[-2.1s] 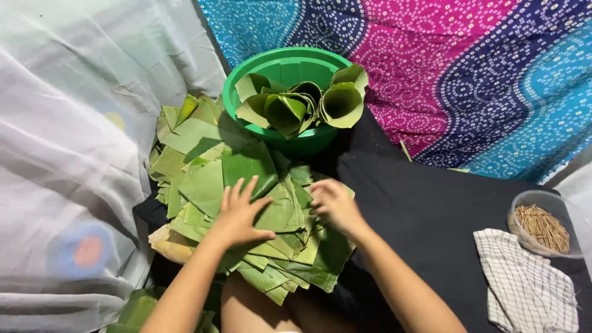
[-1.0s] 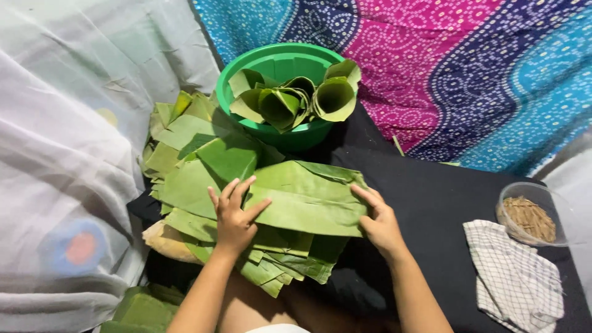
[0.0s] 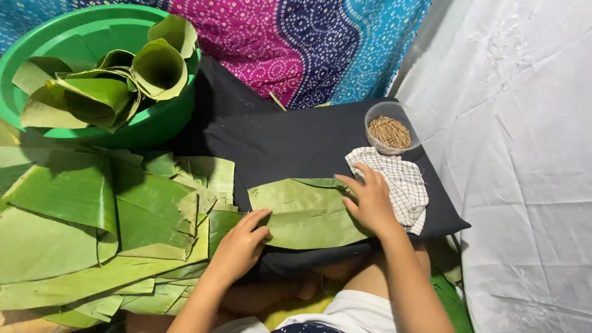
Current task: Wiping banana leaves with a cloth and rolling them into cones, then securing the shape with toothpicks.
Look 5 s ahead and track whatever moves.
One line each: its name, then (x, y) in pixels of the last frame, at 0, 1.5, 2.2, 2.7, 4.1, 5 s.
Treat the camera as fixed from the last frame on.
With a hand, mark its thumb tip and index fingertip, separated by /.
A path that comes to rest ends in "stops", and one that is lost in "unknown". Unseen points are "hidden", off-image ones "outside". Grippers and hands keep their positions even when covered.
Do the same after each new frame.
banana leaf piece: (305, 214) (316, 210) (330, 202) (330, 202) (330, 202) (323, 227)
white checkered cloth: (398, 188) (398, 188) (433, 161) (279, 210) (386, 181) (416, 189)
left hand: (261, 245)/(265, 238) (278, 231)/(275, 207) (279, 229)/(264, 200) (265, 234)/(260, 208) (269, 226)/(258, 202) (279, 279)/(295, 249)
right hand: (345, 200)/(339, 177) (326, 205)/(325, 182) (453, 156)/(456, 143) (259, 221)/(260, 192) (366, 179)/(363, 161) (379, 238)/(354, 217)

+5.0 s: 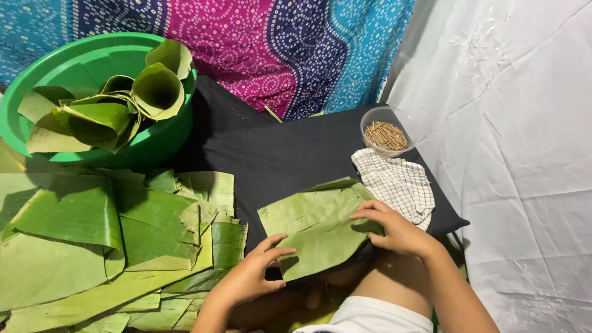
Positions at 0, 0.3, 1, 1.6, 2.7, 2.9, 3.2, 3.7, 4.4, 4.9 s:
banana leaf piece: (317, 228) (323, 236) (306, 204) (302, 215) (302, 215) (302, 215) (302, 215) (302, 215) (305, 207) (308, 201)
white checkered cloth: (396, 188) (396, 188) (396, 188) (385, 182) (343, 169) (295, 195) (292, 195) (424, 199) (419, 202) (419, 202)
left hand: (280, 286)/(295, 255) (266, 288)/(279, 240) (262, 223)/(234, 194) (274, 251)/(258, 211) (283, 253)/(258, 211) (283, 251)/(258, 214) (281, 255)/(256, 212) (279, 249)/(259, 212) (293, 266)/(280, 235) (255, 249)/(266, 229)
right hand: (376, 239)/(350, 220) (391, 230)/(382, 208) (344, 156)/(350, 145) (408, 176)/(406, 167) (337, 167)/(331, 154) (286, 209)/(274, 193) (276, 217)/(274, 192) (392, 194)/(385, 169) (348, 208)/(351, 195) (351, 164)/(356, 151)

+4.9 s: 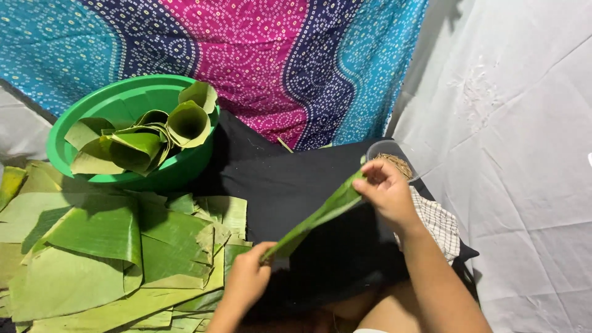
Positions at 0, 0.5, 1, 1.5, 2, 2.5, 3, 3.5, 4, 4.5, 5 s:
banana leaf piece: (316, 219) (309, 251) (306, 255) (305, 254) (305, 255) (314, 262) (298, 239) (320, 248) (307, 263) (293, 260) (307, 272)
left hand: (265, 266)/(276, 246) (272, 250)/(273, 246) (266, 256)/(270, 254) (264, 255)/(268, 251) (260, 254)/(263, 246) (265, 243)/(271, 239) (297, 253)/(295, 247) (279, 280)/(303, 243) (278, 257)/(280, 251) (261, 257)/(285, 260) (272, 281)/(276, 253)
right hand: (357, 186)/(361, 173) (333, 203)/(329, 201) (341, 223)/(341, 223) (341, 214)/(334, 217) (334, 230)/(327, 224) (347, 231)/(340, 205) (334, 250)/(329, 243) (363, 186)/(347, 225) (335, 210)/(346, 213) (314, 237)/(311, 233) (322, 210)/(320, 216)

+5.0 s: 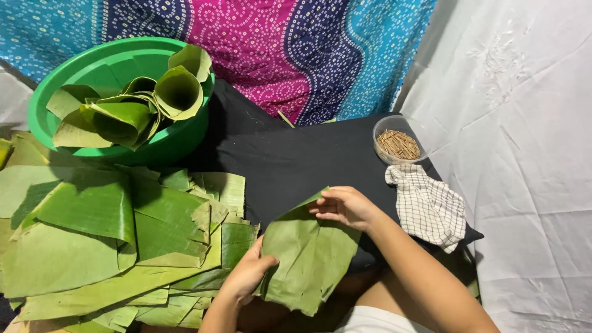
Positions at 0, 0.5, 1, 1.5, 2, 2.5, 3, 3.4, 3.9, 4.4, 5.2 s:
banana leaf piece: (308, 254) (296, 240) (301, 237) (318, 249) (308, 230) (310, 237) (303, 242) (302, 234) (318, 223) (320, 230) (318, 231)
left hand: (273, 263)/(277, 235) (266, 267)/(275, 255) (264, 238)/(219, 212) (281, 267)/(296, 235) (292, 263)/(285, 232) (310, 269)/(287, 265) (283, 239)/(327, 255) (292, 277)/(304, 226) (306, 261)/(289, 221) (296, 259)/(294, 237) (291, 248)/(304, 266)
right hand: (325, 192)/(322, 198) (325, 203)/(323, 208) (322, 252)/(328, 254) (338, 259)/(340, 262) (321, 249)/(321, 218) (314, 250)/(312, 225) (309, 241)/(308, 227) (316, 227)/(312, 210) (320, 225)/(319, 213) (335, 211)/(326, 221) (338, 231)/(328, 214)

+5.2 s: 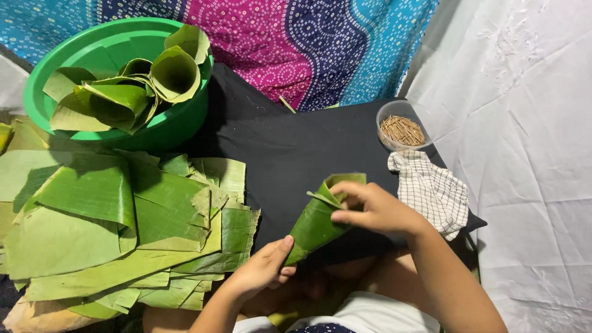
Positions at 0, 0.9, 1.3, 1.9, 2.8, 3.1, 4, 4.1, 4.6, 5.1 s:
banana leaf piece: (317, 220) (331, 201) (336, 193) (324, 196) (339, 212) (337, 215) (347, 114) stops
left hand: (290, 237)/(303, 255) (301, 247)/(311, 246) (309, 251)/(303, 233) (303, 242)/(317, 235) (306, 255)/(311, 230) (303, 255)/(321, 261) (344, 140)/(358, 142) (345, 141)/(358, 144) (347, 139)/(359, 143) (354, 142)/(359, 137)
right hand: (337, 220)/(327, 203) (317, 245)/(335, 196) (317, 240)/(349, 195) (320, 235)/(330, 195) (352, 222)/(348, 216) (351, 222)/(350, 226) (393, 146)/(387, 144) (389, 153)/(382, 151) (386, 147)/(386, 149) (381, 130)/(377, 127)

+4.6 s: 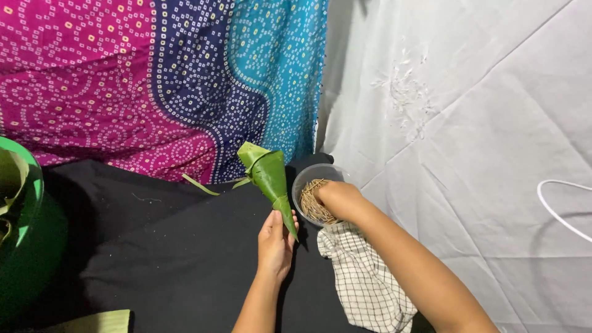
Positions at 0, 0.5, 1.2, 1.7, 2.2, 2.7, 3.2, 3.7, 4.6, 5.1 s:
banana leaf piece: (269, 180) (271, 177) (264, 172) (269, 168) (274, 169) (280, 169) (283, 167) (277, 164) (264, 280) (257, 329)
wooden toothpick: hidden (304, 191) (290, 200) (291, 205) (290, 204) (289, 209) (288, 212) (290, 211) hidden hidden
left hand: (275, 212)/(292, 211) (284, 214)/(290, 202) (282, 209)/(280, 197) (286, 213)/(283, 201) (285, 211)/(284, 200) (287, 213)/(285, 202) (289, 214)/(287, 203) (297, 217)/(287, 199) (221, 332)/(220, 300) outside/(167, 332)
right hand: (325, 203)/(325, 205) (311, 194)/(306, 190) (294, 201)/(296, 195) (294, 207)/(298, 202) (295, 204)/(299, 203) (294, 209)/(297, 209) (289, 216)/(292, 216) (295, 213)/(296, 209) (298, 264)/(296, 263) outside/(274, 308)

